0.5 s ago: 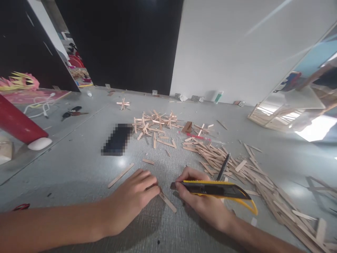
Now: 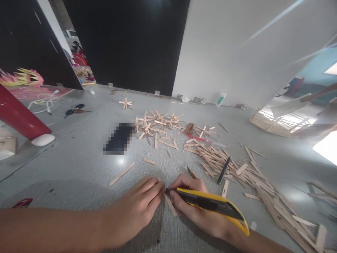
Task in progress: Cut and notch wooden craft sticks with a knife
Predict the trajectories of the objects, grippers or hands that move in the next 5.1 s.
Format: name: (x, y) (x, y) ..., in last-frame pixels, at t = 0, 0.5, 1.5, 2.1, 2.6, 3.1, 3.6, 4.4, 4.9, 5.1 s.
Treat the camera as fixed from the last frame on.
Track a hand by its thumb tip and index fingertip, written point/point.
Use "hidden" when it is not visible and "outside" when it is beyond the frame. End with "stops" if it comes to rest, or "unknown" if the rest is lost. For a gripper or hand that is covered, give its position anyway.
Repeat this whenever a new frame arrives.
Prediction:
yellow utility knife: (210, 203) (210, 203) (206, 225) (213, 216) (210, 217) (208, 226) (215, 224) (209, 215) (209, 212) (208, 211)
left hand: (153, 200)/(166, 191) (153, 201)/(165, 192) (160, 208)/(161, 197) (157, 206)/(165, 192) stops
right hand: (172, 192)/(175, 196) (172, 193)/(174, 198) (170, 197)/(178, 206) (172, 192)/(177, 206) (169, 195)/(177, 205) (169, 197)/(179, 207) (172, 200)/(182, 212) (170, 192)/(177, 206) stops

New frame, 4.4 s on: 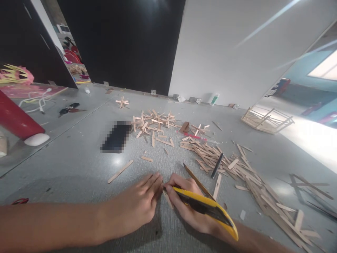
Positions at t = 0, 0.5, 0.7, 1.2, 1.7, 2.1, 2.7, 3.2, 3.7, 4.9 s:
yellow utility knife: (203, 205) (203, 202) (201, 202) (199, 219) (203, 220) (204, 211) (174, 209) (173, 202) (173, 206) (200, 192)
short wooden craft stick: (168, 199) (167, 197) (167, 197) (165, 192) (165, 194) (164, 188) (165, 178) (172, 179) (168, 179) (162, 188)
left hand: (154, 200)/(163, 188) (154, 200)/(163, 187) (154, 200)/(162, 187) (153, 199)/(162, 185) (152, 197)/(162, 185) (153, 186)/(165, 178) (144, 176)/(162, 160) (152, 176)/(163, 169) (158, 175)/(151, 188) (159, 181)/(147, 190)
right hand: (167, 186)/(174, 199) (167, 185)/(174, 198) (167, 185)/(176, 198) (167, 192)/(175, 198) (169, 197)/(176, 200) (170, 194)/(172, 195) (177, 207)/(167, 197) (182, 204)/(167, 191) (174, 201)/(164, 188) (173, 185)/(166, 185)

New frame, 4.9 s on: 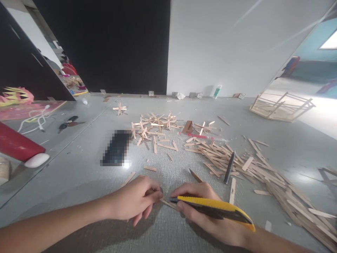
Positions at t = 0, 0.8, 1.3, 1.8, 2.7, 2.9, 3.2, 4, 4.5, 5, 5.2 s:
yellow utility knife: (213, 209) (213, 210) (209, 227) (204, 219) (191, 199) (189, 199) (199, 212) (190, 202) (189, 207) (189, 208) (198, 215)
short wooden craft stick: (168, 204) (169, 209) (168, 206) (169, 204) (171, 199) (171, 197) (175, 206) stops
left hand: (164, 195)/(153, 208) (167, 198)/(152, 211) (167, 196)/(152, 209) (167, 193)/(153, 207) (168, 192)/(154, 207) (167, 194)/(154, 208) (168, 206)/(156, 220) (164, 207)/(153, 220) stops
right hand: (181, 202)/(173, 202) (178, 225)/(174, 209) (187, 244)/(172, 212) (192, 225)/(175, 195) (200, 205)/(182, 196) (208, 209)/(183, 191) (202, 214)/(195, 214) (198, 208)/(200, 218) (209, 218)/(200, 222) (201, 211)/(199, 218) (204, 219)/(197, 221)

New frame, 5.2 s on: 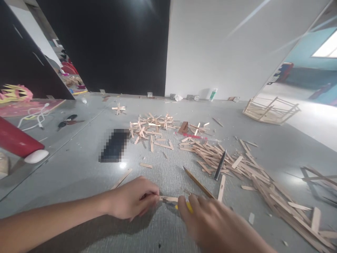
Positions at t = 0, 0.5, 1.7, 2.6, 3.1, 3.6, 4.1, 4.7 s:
yellow utility knife: (189, 207) (188, 204) (185, 203) (182, 202) (182, 208) (184, 218) (187, 212) (189, 207)
short wooden craft stick: (168, 199) (168, 198) (169, 198) (166, 186) (166, 194) (170, 208) (167, 201) (165, 201)
left hand: (159, 198)/(148, 211) (159, 199)/(148, 212) (161, 200)/(148, 212) (156, 188)/(149, 202) (151, 200)/(156, 195) (149, 216)/(156, 214) (161, 195)/(150, 214) (162, 196)/(147, 214)
right hand: (194, 211)/(188, 213) (196, 211)/(188, 212) (196, 209)/(190, 214) (185, 200)/(176, 184) (186, 201)/(174, 185) (186, 212)/(177, 200) unknown

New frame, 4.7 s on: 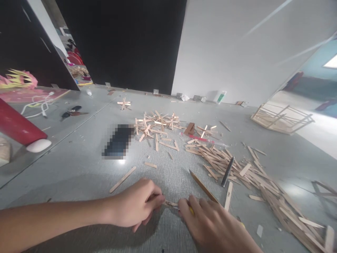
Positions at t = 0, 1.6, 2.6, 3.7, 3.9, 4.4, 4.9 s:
yellow utility knife: (195, 212) (213, 224) (223, 170) (216, 181) stops
right hand: (197, 214)/(189, 215) (190, 212)/(190, 219) (217, 183)/(203, 171) (202, 216)/(180, 202) (194, 220)/(179, 204) (193, 220)/(177, 201) (198, 216)/(191, 222)

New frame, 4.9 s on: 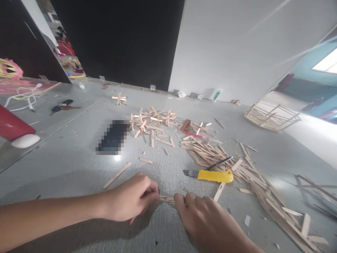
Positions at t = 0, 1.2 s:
right hand: (191, 209)/(185, 215) (179, 203)/(180, 212)

